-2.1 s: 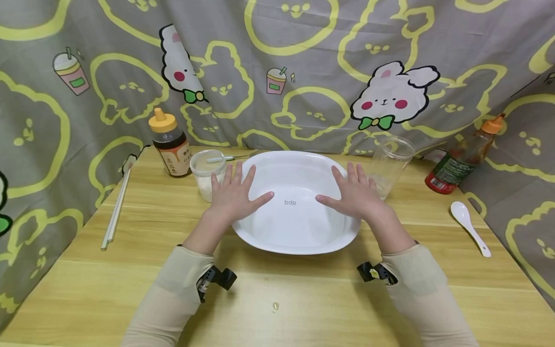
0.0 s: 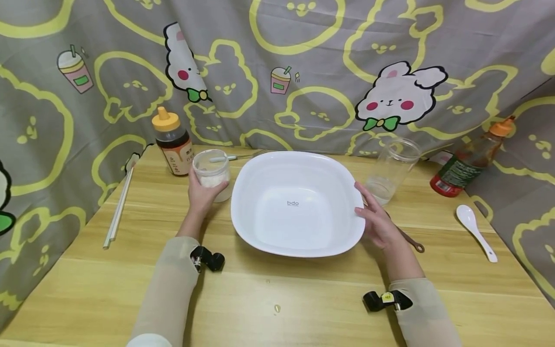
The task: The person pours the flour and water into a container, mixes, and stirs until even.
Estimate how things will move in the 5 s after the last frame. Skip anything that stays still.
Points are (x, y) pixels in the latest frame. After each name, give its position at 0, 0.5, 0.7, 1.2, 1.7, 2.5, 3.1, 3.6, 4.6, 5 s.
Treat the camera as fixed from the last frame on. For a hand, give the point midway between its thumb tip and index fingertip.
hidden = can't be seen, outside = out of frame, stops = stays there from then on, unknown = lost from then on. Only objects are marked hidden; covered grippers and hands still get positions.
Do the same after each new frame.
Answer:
small clear jar of flour: (212, 175) (209, 174) (208, 168) (211, 163) (224, 159) (246, 156) (258, 160) (263, 163) (267, 163) (267, 161)
left hand: (209, 171) (207, 169) (206, 164) (210, 159) (224, 157) (244, 156) (254, 160) (259, 162) (265, 162) (267, 161)

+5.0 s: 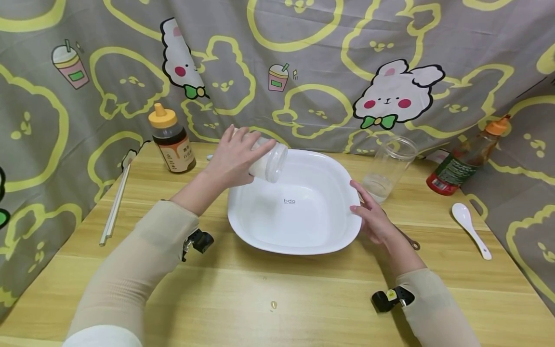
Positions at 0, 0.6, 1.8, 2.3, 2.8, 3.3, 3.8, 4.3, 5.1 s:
small clear jar of flour: (265, 159) (265, 158) (267, 155) (267, 158) (255, 151) (216, 148) (198, 164) (202, 168) (201, 169)
left hand: (264, 159) (265, 158) (267, 156) (268, 159) (252, 151) (214, 144) (195, 158) (199, 163) (197, 165)

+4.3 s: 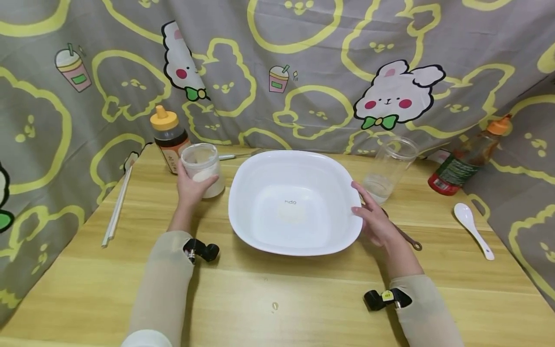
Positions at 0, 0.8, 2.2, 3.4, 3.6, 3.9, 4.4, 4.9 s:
left hand: (200, 165) (198, 167) (236, 187) stops
right hand: (354, 195) (354, 195) (356, 195) (401, 173) (396, 171) (391, 169) (389, 167) (389, 159)

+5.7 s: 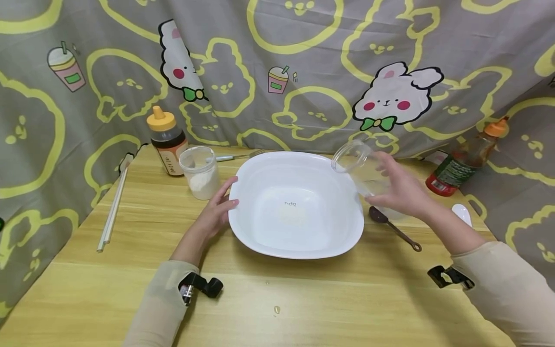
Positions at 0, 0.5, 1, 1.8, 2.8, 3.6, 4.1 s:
tall clear plastic water jar: (371, 175) (368, 180) (362, 179) stops
right hand: (371, 176) (370, 179) (365, 180) stops

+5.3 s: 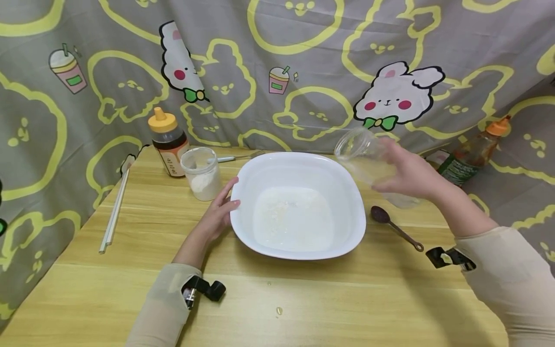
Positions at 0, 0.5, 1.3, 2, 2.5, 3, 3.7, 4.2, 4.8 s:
tall clear plastic water jar: (375, 166) (400, 156) (395, 169) stops
right hand: (377, 162) (400, 149) (400, 163) (407, 172) (433, 203) (427, 230) (416, 241) (417, 240) (423, 236)

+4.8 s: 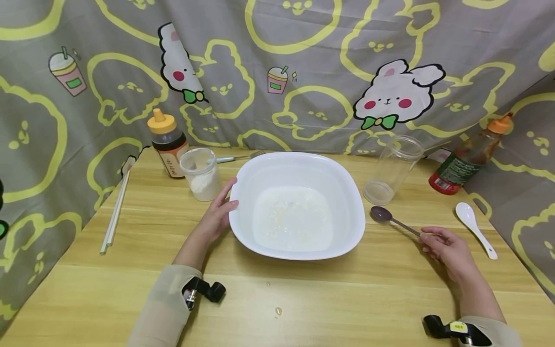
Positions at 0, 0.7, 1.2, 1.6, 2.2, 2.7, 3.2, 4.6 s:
brown long-handled spoon: (400, 224) (412, 206) (366, 181) (327, 186) (303, 197) (316, 203) (302, 188) (307, 210)
right hand: (424, 236) (446, 218) (401, 183) (352, 182) (319, 191) (331, 201) (315, 189) (326, 207)

